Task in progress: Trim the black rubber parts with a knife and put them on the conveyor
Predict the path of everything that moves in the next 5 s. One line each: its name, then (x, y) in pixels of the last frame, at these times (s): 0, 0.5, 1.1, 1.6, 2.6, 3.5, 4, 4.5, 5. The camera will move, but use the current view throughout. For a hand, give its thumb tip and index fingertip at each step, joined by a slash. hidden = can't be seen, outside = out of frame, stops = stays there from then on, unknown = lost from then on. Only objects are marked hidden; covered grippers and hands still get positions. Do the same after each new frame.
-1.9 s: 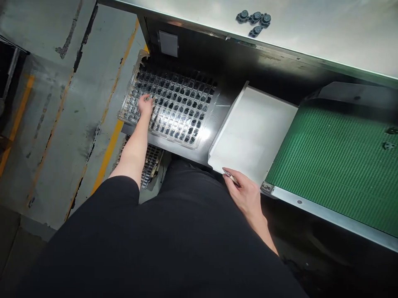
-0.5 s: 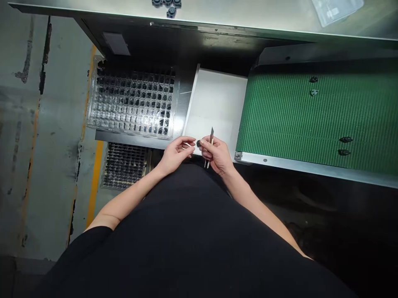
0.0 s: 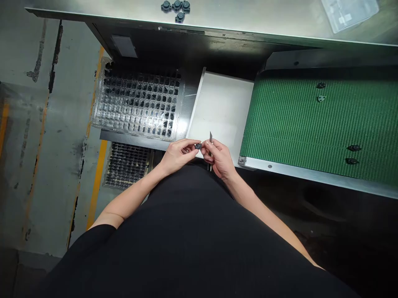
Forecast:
slim trimming knife: (210, 147) (218, 144) (221, 142) (220, 140) (215, 144) (212, 146) stops
black rubber part: (198, 147) (200, 144) (205, 141) (203, 141) (204, 143) (197, 140) stops
left hand: (200, 151)/(203, 144) (198, 142)/(201, 147) (206, 144)/(206, 136) (203, 142)/(204, 138) (206, 149)/(210, 138) (198, 138)/(195, 136) (196, 135)/(194, 137) stops
right hand: (204, 141)/(203, 146) (202, 145)/(203, 140) (208, 139)/(206, 143) (208, 139)/(204, 143) (207, 141)/(208, 149) (211, 141)/(205, 142) (202, 147)/(198, 132) stops

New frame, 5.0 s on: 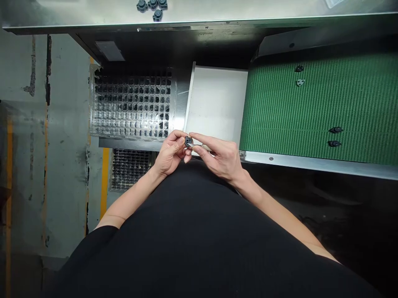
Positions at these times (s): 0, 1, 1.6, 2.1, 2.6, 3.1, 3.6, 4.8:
slim trimming knife: (204, 147) (205, 142) (191, 146) (172, 155) (205, 147) (329, 137) (334, 126) (318, 126)
black rubber part: (189, 142) (189, 139) (157, 132) hidden hidden hidden hidden hidden
black rubber part: (335, 144) (335, 144) (335, 144) (335, 144) (335, 144) (335, 134) (351, 122) hidden
black rubber part: (336, 130) (336, 130) (336, 130) (336, 130) (336, 130) (336, 130) hidden (324, 120)
left hand: (186, 138)/(187, 140) (188, 135)/(189, 137) (158, 128)/(158, 130) (119, 107)/(118, 106) unknown
right hand: (195, 146)/(191, 134) (199, 141)/(194, 129) (180, 146)/(181, 135) (167, 154)/(169, 148) (201, 144)/(200, 137) (314, 139)/(321, 133) (321, 125)/(326, 121) (304, 127)/(320, 124)

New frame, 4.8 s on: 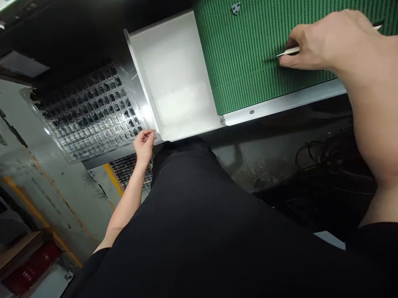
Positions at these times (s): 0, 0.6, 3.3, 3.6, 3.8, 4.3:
slim trimming knife: (292, 51) (273, 60) hidden (154, 126) (139, 142) (158, 135)
black rubber part: hidden hidden (112, 177) (123, 177) (101, 191) hidden
black rubber part: (291, 45) (273, 55) hidden hidden hidden hidden
black rubber part: (236, 8) (236, 8) hidden hidden hidden (164, 135)
left hand: (155, 132)/(154, 132) (155, 125)/(157, 127) (124, 136)/(134, 135) (141, 142)/(149, 138) (120, 144)/(140, 143) (143, 159)/(151, 152)
right hand: (277, 60)/(294, 47) (273, 59)/(277, 49) unknown

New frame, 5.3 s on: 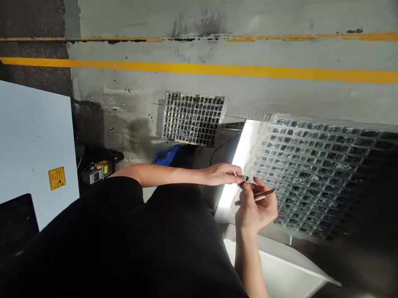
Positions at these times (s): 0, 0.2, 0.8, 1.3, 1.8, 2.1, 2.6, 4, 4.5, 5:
slim trimming knife: (260, 195) (245, 165) (223, 174) (218, 180) (222, 198) (232, 229) hidden outside outside outside
black rubber part: (244, 180) (231, 155) hidden hidden hidden hidden hidden hidden hidden hidden
black rubber part: hidden hidden hidden hidden hidden hidden hidden (268, 291) outside outside
left hand: (249, 182)/(237, 182) (235, 155)/(224, 161) (186, 117)/(182, 117) (184, 118)/(181, 118) (189, 147)/(186, 148) (219, 180)/(217, 181) (258, 272)/(247, 262) outside/(275, 289) outside outside
right hand: (245, 181)/(253, 178) (232, 156)/(237, 155) (214, 171)/(216, 169) (210, 175)/(211, 177) (216, 192)/(216, 188) (225, 226)/(224, 217) unknown

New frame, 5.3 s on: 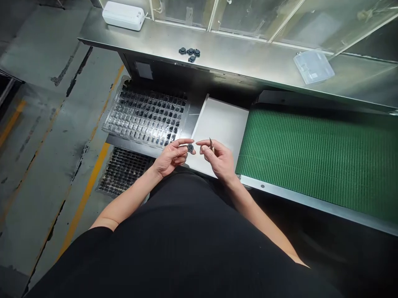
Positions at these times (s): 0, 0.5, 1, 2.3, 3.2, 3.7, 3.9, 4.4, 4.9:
slim trimming knife: (211, 147) (210, 147) (208, 149) (206, 148) (208, 157) (209, 160) (209, 160) (208, 158) (206, 157)
black rubber part: (190, 148) (192, 149) (194, 147) (191, 150) (196, 152) (197, 154) (198, 155) (197, 153) (194, 152)
left hand: (189, 148)/(192, 142) (191, 147)/(195, 139) (195, 150)/(196, 143) (191, 150)/(194, 147) (196, 150)/(197, 147) (196, 151)/(196, 151) (197, 152)/(197, 151) (196, 150)/(197, 150) (193, 149)/(194, 149)
right hand: (201, 146)/(197, 145) (194, 147)/(195, 147) (197, 144)/(197, 149) (193, 147)/(196, 153) (200, 158)/(198, 143) (202, 161)/(199, 146) (203, 160)/(200, 147) (202, 157)/(199, 147) (200, 156)/(196, 146)

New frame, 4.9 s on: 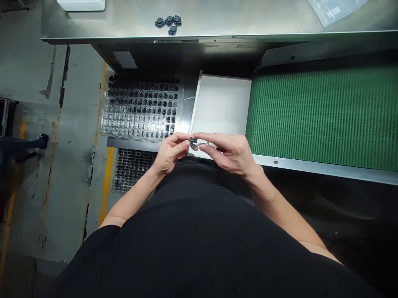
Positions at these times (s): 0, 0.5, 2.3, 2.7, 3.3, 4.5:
slim trimming knife: (208, 146) (211, 141) (183, 161) (186, 159) (178, 144) (212, 137)
right hand: (201, 146)/(194, 136) (200, 144)/(201, 136) (176, 159)/(181, 162) (178, 158)/(183, 160) (175, 145)/(171, 142) (197, 136)/(204, 140)

